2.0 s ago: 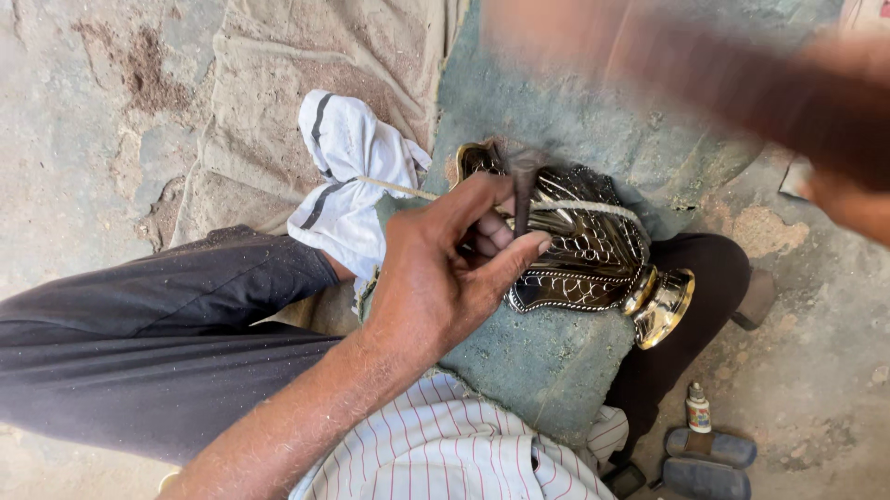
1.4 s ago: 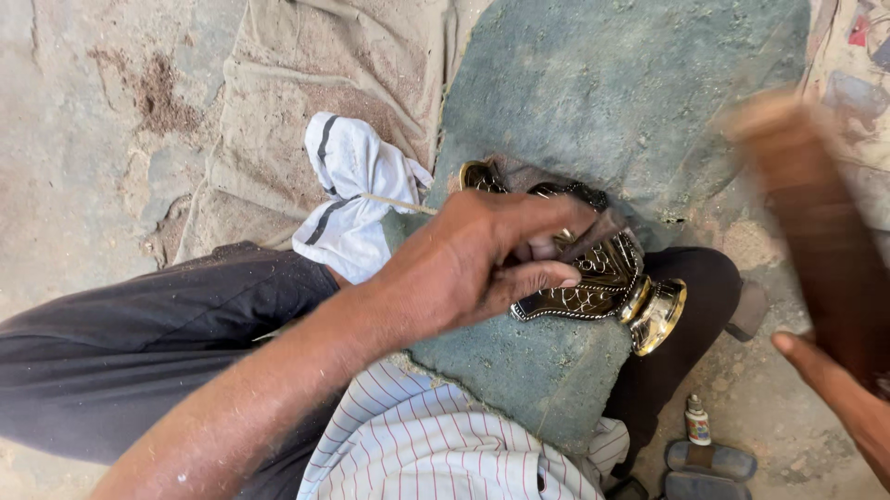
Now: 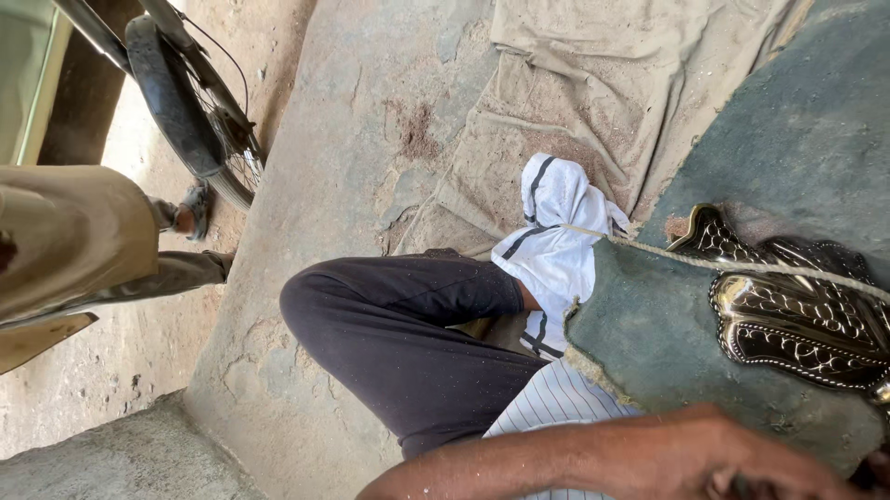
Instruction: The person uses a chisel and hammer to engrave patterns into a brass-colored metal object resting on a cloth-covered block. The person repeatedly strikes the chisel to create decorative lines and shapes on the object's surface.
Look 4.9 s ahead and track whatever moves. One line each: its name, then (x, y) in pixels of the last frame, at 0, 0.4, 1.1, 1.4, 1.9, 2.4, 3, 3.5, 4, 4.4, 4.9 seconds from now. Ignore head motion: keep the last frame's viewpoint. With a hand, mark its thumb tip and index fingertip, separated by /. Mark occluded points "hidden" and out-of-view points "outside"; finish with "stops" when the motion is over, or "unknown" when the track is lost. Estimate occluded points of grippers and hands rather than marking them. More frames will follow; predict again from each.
left hand: outside/(811, 493) (749, 499)/(769, 481) outside outside outside outside outside outside outside outside outside

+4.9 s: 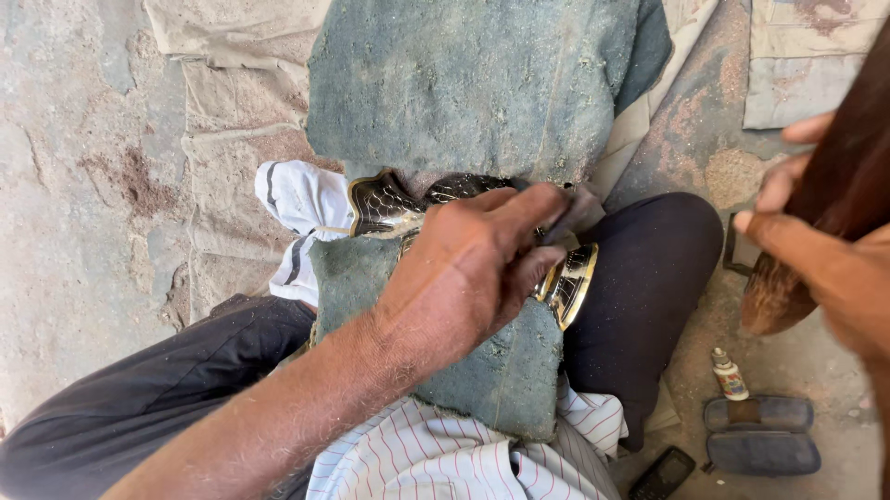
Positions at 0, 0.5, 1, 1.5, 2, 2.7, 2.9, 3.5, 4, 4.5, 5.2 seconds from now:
small steel chisel: (559, 225) (498, 228) (507, 235) (556, 244) (612, 261) (617, 290) (618, 266) (572, 221) (568, 234) (524, 227) (484, 258)
dark wooden mallet stick: (841, 174) (792, 76) (861, 190) (784, 170) (817, 284) (772, 369) (745, 360) (762, 207) (698, 198) (788, 104) (644, 171)
left hand: (567, 249)/(569, 215) (525, 248)/(488, 248) (530, 266)/(488, 259) (554, 279)/(552, 237) (560, 256)/(600, 242) (575, 277)/(600, 278) (588, 269)/(611, 249) (568, 259)/(577, 199) (559, 259)/(570, 212) (535, 263)/(519, 222) (511, 270)/(471, 284)
right hand: (753, 208)/(794, 139) (737, 138)/(737, 109) (737, 192)/(759, 178) (734, 297)/(757, 264) (714, 347)/(740, 348) (670, 374)/(687, 365) (651, 388)/(667, 377) (719, 299)/(735, 259) (729, 277)/(735, 237) (780, 205)/(759, 160) (784, 220)/(762, 181)

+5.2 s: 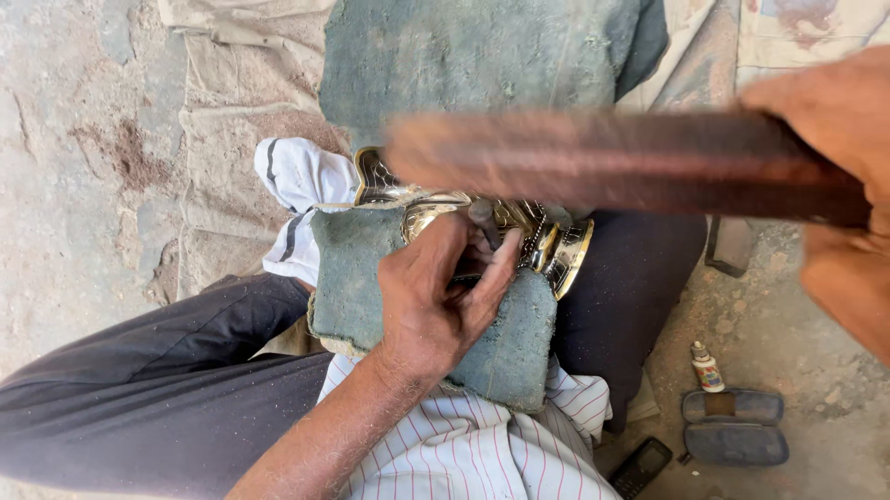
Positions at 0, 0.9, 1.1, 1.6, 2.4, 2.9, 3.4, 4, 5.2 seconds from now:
small steel chisel: (488, 229) (538, 207) (551, 221) (594, 238) (560, 203) (580, 218) (538, 207) (495, 225) (584, 226)
dark wooden mallet stick: (640, 162) (847, 232) (832, 193) (771, 260) (786, 337) (765, 215) (724, 172) (766, 73) (741, 258)
left hand: (514, 242)/(474, 254) (539, 248)/(533, 200) (548, 251)/(546, 201) (566, 268)/(594, 217) (557, 243)/(569, 184) (551, 241)/(586, 187) (543, 240)/(534, 196) (513, 249)/(478, 240) (560, 259)/(585, 201)
right hand: (770, 211)/(750, 175) (746, 308)/(788, 278) (729, 319)/(750, 302) (699, 369)/(707, 344) (727, 335)/(768, 296) (719, 295)/(744, 262) (760, 249)/(763, 208) (764, 245)/(773, 200) (729, 310)/(754, 316)

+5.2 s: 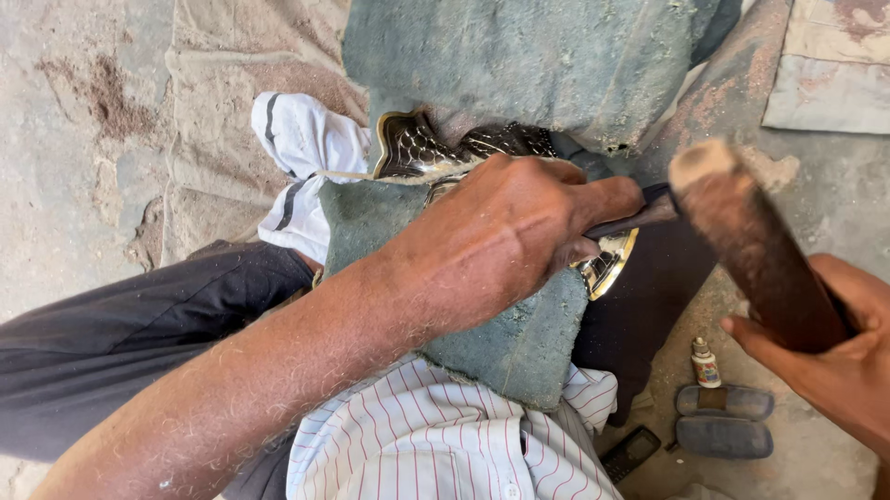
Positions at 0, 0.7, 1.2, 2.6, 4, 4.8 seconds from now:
small steel chisel: (633, 219) (660, 241) (658, 288) (463, 344) (619, 287) (558, 200)
dark wooden mallet stick: (758, 257) (778, 279) (696, 360) (684, 326) (716, 365) outside
left hand: (600, 253)/(637, 192) (628, 252)/(674, 209) (639, 254)/(675, 263) (468, 382)/(480, 340) (567, 288)/(626, 266) (551, 237)/(569, 173)
right hand: (740, 308)/(763, 315) (678, 342)/(715, 298) (631, 377)/(653, 381) (656, 303)/(660, 315) (651, 377)/(683, 374) (780, 282)/(808, 282)

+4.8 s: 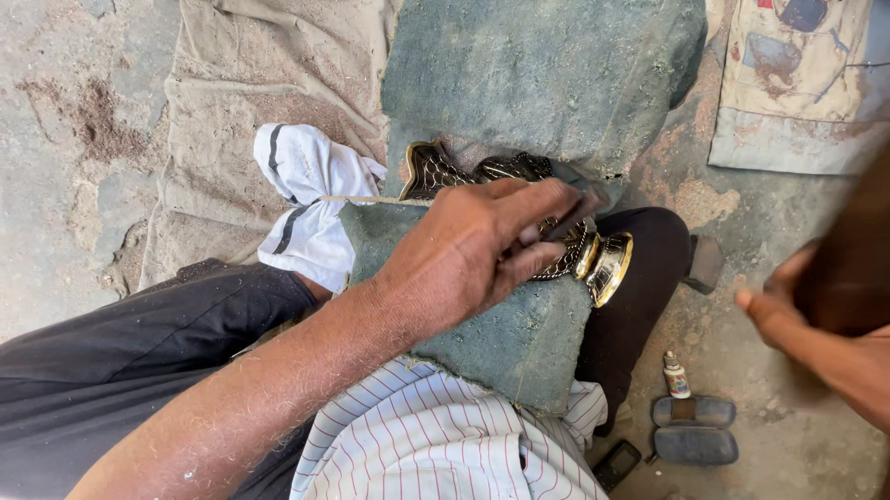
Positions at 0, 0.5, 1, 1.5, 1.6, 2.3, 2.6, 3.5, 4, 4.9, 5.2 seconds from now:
small steel chisel: (570, 221) (603, 253) (594, 232) (593, 236) (584, 226) (534, 206) (540, 202) (605, 285) (575, 209) (527, 201) (485, 205)
dark wooden mallet stick: (851, 257) (753, 303) (760, 350) (790, 259) (754, 236) (843, 263) (824, 253) (752, 380) (758, 349) (706, 148) (598, 146)
left hand: (563, 253)/(579, 198) (571, 285)/(616, 235) (569, 270)/(606, 213) (569, 273)/(614, 215) (566, 259)/(585, 205) (544, 241)/(530, 204) (542, 244)/(534, 200) (570, 293)/(620, 270) (560, 259)/(584, 194) (525, 246)/(518, 200) (503, 246)/(483, 212)
right hand: (740, 297)/(763, 296) (687, 360)/(707, 347) (671, 372)/(699, 351) (703, 326)/(723, 286) (708, 302)/(724, 260) (755, 238)/(789, 244) (725, 266)/(757, 246) (636, 391)/(663, 383) (679, 359)/(717, 325) (687, 239)/(680, 208) (698, 189)/(654, 138)

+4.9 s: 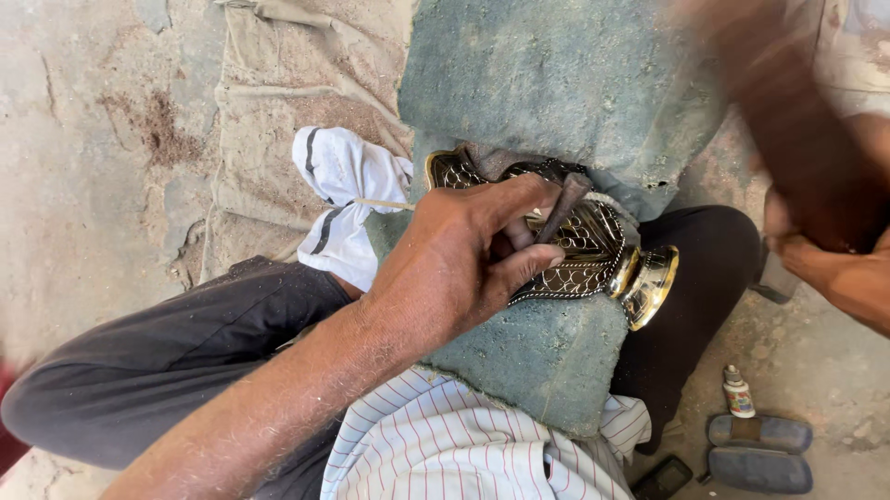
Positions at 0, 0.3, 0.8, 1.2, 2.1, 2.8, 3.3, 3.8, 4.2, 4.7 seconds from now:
small steel chisel: (559, 211) (513, 215) (496, 226) (433, 212) (550, 216) (497, 199) (506, 205) (542, 224) (543, 210) (589, 231)
dark wooden mallet stick: (793, 132) (650, 141) (765, 43) outside (706, 301) (702, 300) (704, 300) (746, 296) (877, 190) outside
left hand: (556, 260)/(549, 210) (532, 259)/(511, 222) (525, 250)/(486, 263) (482, 249)/(447, 238) (540, 270)/(542, 209) (510, 246)/(501, 201) (512, 251)/(509, 203) (544, 274)/(542, 216) (545, 264)/(537, 194) (584, 270)/(598, 205)
right hand: (763, 239)/(757, 204) (775, 190)/(719, 131) (819, 148)/(769, 109) (803, 196)/(836, 163) (668, 314)/(673, 298) (665, 312)/(671, 296) (666, 310)/(671, 298) (702, 311)/(716, 284) (779, 287)/(806, 260) (806, 279)/(832, 272)

